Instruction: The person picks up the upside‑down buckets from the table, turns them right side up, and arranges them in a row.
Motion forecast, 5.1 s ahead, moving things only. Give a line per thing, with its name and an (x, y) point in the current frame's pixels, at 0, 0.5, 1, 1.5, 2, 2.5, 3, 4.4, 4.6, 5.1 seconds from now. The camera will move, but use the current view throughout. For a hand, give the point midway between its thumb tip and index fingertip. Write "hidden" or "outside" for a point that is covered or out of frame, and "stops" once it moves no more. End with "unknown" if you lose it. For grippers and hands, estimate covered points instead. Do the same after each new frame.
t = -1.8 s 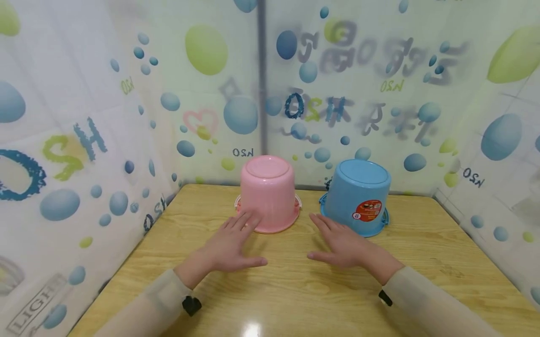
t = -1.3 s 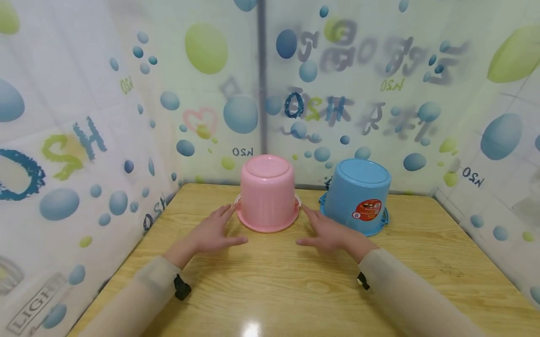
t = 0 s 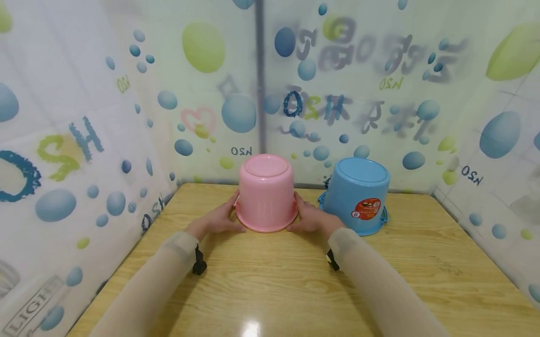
pink plastic bucket: (267, 193) (267, 191) (264, 188) (264, 183) (264, 174) (263, 174) (265, 172) (265, 187) (266, 188) (267, 190)
left hand: (238, 207) (238, 204) (235, 202) (234, 199) (234, 194) (231, 192) (229, 185) (229, 176) stops
right hand: (286, 209) (285, 205) (283, 201) (285, 197) (286, 196) (289, 193) (292, 185) (292, 177) stops

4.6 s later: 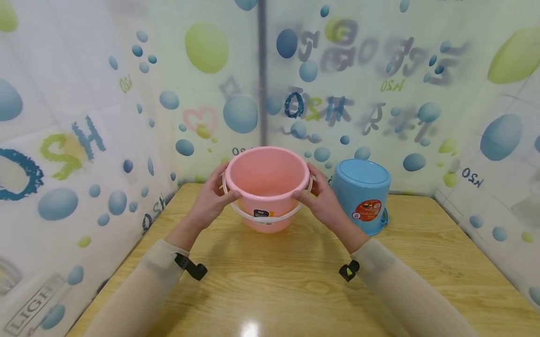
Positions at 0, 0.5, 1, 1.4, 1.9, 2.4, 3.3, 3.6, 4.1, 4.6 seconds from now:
left hand: (232, 175) (233, 176) (233, 179) (231, 180) (229, 173) (228, 169) (226, 167) (223, 166) (231, 164) (262, 187)

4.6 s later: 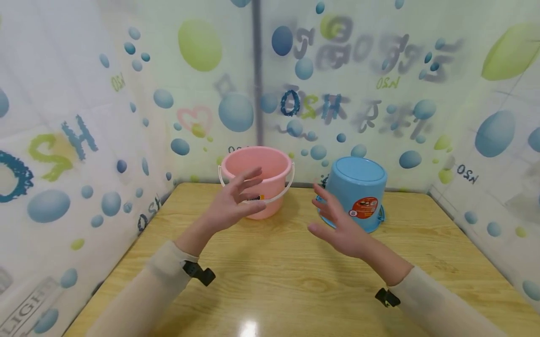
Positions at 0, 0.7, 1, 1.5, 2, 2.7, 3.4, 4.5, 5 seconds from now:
blue plastic bucket: (354, 194) (354, 194) (354, 194) (354, 194) (354, 194) (354, 194) (354, 189) (357, 176) (356, 170)
left hand: (258, 186) (295, 212) (306, 216) (315, 212) (316, 208) (321, 206) (324, 202) (321, 192) (320, 191)
right hand: (307, 203) (348, 227) (370, 222) (383, 220) (381, 225) (372, 221) (374, 208) (379, 199) (382, 192)

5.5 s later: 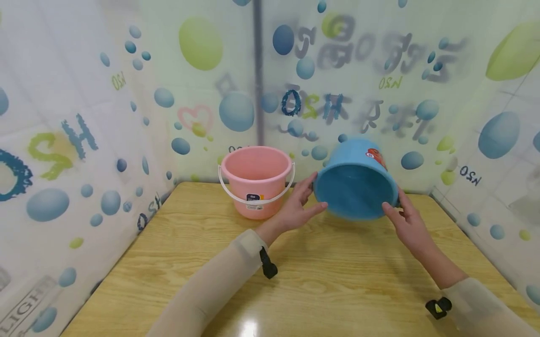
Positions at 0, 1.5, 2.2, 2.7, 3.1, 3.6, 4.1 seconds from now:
blue plastic bucket: (356, 181) (351, 199) (353, 207) (352, 202) (350, 197) (349, 194) (349, 190)
left hand: (317, 188) (313, 182) (317, 185) (318, 181) (318, 176) (317, 172) (318, 169)
right hand: (384, 192) (385, 195) (387, 194) (386, 189) (385, 183) (385, 179) (384, 176)

